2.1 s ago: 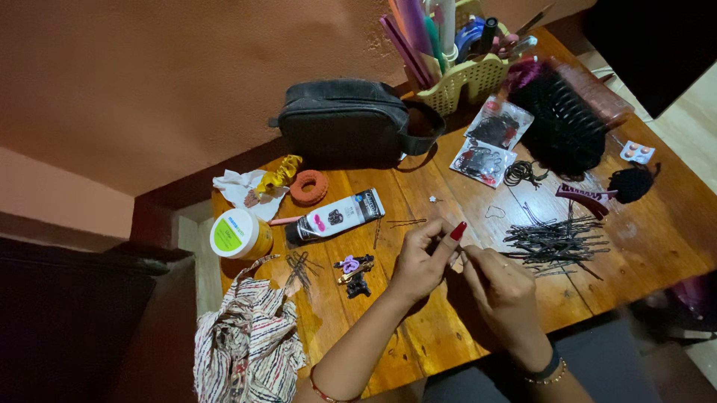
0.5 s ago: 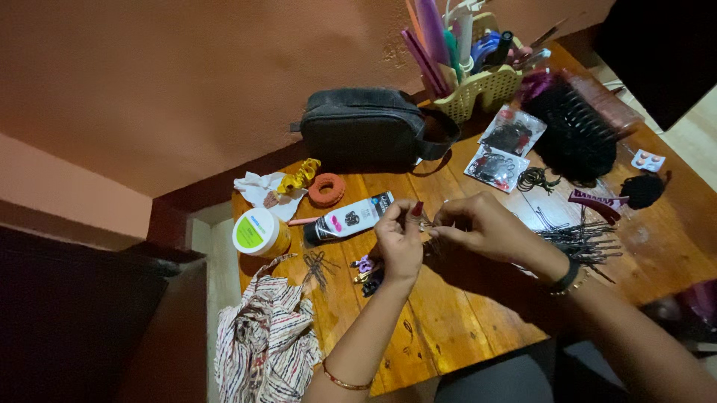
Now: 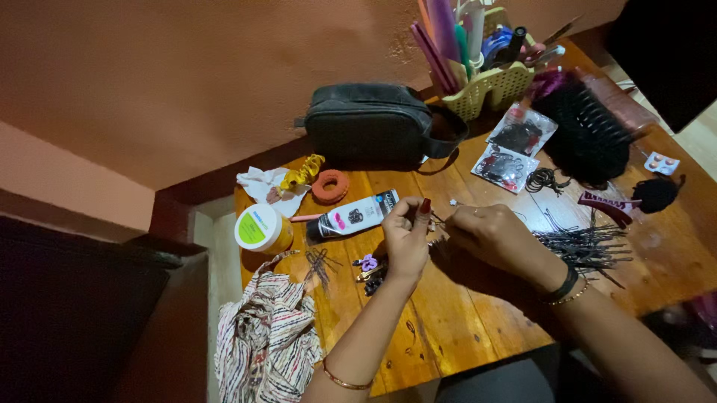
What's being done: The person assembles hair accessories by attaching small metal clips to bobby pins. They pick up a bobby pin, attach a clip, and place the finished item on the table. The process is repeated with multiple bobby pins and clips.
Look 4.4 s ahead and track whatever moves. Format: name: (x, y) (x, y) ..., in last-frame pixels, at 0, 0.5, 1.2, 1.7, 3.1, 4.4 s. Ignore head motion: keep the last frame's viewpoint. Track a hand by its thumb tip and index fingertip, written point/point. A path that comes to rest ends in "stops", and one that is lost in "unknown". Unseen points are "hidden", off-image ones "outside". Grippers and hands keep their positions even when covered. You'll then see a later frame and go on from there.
bunch of small metal pins: (434, 232) (437, 236) (437, 240) (437, 239) (442, 250) (441, 244)
left hand: (428, 204)/(430, 210) (434, 211)/(436, 212) (434, 213)/(437, 217) (435, 212)/(438, 215) (435, 204)/(437, 193) (445, 218)/(447, 220)
right hand: (449, 236)/(455, 229) (448, 235)/(452, 228) (448, 235)/(446, 232) (449, 233)/(450, 232) (479, 216)/(483, 216) (462, 228)/(461, 224)

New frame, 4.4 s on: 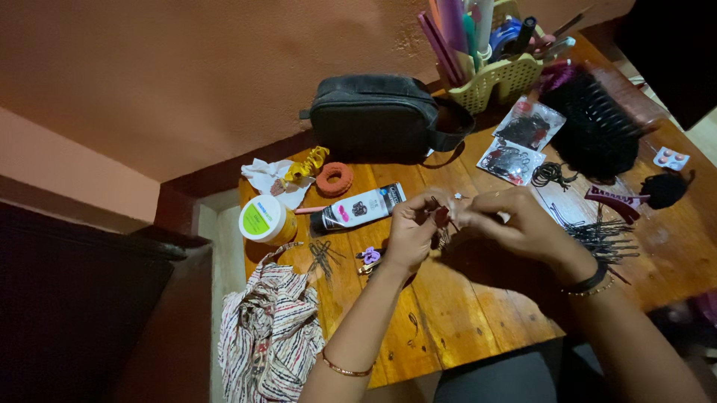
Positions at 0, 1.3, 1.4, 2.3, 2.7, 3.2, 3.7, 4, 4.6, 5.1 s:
bunch of small metal pins: (443, 236) (451, 238) (451, 238) (456, 244) (456, 243) (452, 243) (448, 243) (441, 247) stops
left hand: (447, 210)/(450, 212) (460, 220)/(460, 226) (459, 221)/(460, 226) (464, 229)/(466, 233) (463, 228)/(464, 230) (458, 222)/(461, 225) (452, 216)/(460, 216) (418, 193)/(415, 187) (421, 199)/(417, 197) (424, 205)/(422, 196)
right hand: (465, 220)/(463, 217) (467, 214)/(467, 210) (468, 215)/(466, 211) (471, 214)/(468, 209) (467, 213)/(465, 211) (474, 198)/(459, 204) (468, 209)/(463, 207) (492, 213)/(488, 202) (449, 222)/(448, 206) (453, 212)/(453, 197)

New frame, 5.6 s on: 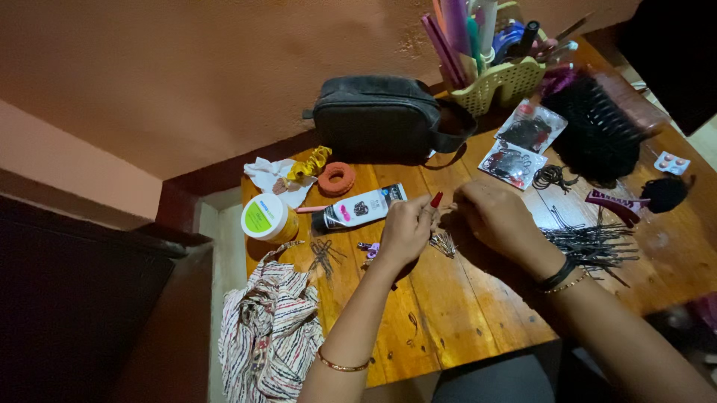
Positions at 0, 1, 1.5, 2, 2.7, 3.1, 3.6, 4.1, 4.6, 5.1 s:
left hand: (431, 204)/(430, 214) (444, 202)/(447, 219) (445, 205)/(453, 217) (441, 206)/(447, 224) (439, 202)/(442, 222) (441, 201)/(439, 219) (442, 200)/(439, 216) (440, 199)/(438, 220) (433, 197)/(437, 220) (436, 200)/(438, 197)
right hand: (455, 210)/(462, 200) (452, 217)/(468, 215) (456, 216)/(472, 218) (454, 219)/(473, 220) (459, 221)/(464, 214) (456, 219)/(461, 212) (470, 212)/(471, 212) (471, 211)/(475, 214) (468, 212)/(472, 212) (458, 207)/(465, 215)

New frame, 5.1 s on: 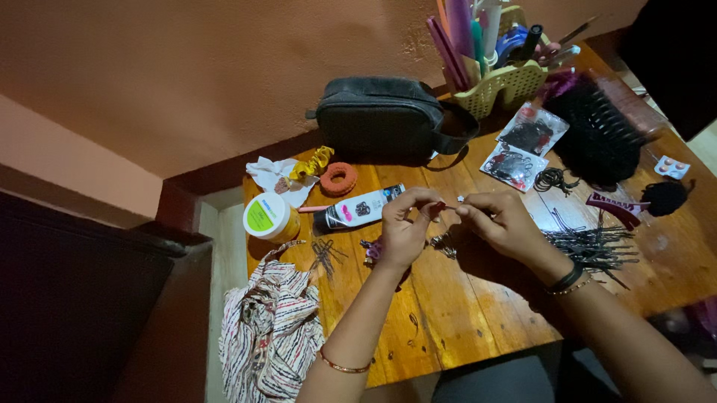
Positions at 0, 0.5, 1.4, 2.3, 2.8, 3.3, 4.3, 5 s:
left hand: (440, 202)/(441, 199) (445, 208)/(434, 202) (438, 201)/(433, 207) (435, 199)/(433, 210) (433, 196)/(433, 205) (451, 205)/(456, 211) (446, 207)/(448, 219) (444, 205)/(449, 214)
right hand: (461, 209)/(467, 217) (458, 216)/(460, 224) (453, 218)/(467, 234) (457, 222)/(465, 220) (460, 213)/(461, 202) (477, 207)/(472, 197) (467, 220)/(478, 218) (465, 216)/(478, 217)

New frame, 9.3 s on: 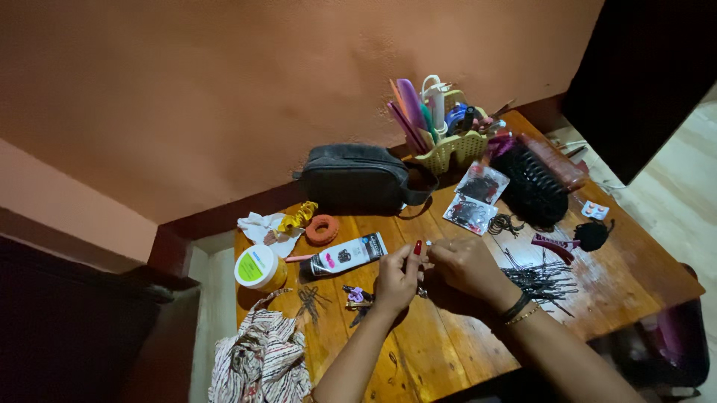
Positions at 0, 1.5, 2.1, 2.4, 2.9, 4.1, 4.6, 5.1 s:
thin dark bobby pin: (426, 259) (427, 257) (431, 251) (428, 247) (406, 232) (439, 265) stops
left hand: (420, 247)/(424, 261) (421, 247)/(427, 254) (423, 254)/(420, 262) (420, 252)/(423, 259) (412, 242)/(415, 242) (449, 278)/(453, 280) stops
right hand: (435, 265)/(438, 261) (438, 261)/(438, 257) (449, 245)/(448, 236) (547, 258)/(555, 254) (536, 301)/(540, 279) (535, 274)/(538, 266) (539, 293)/(533, 275) (536, 276)/(534, 267)

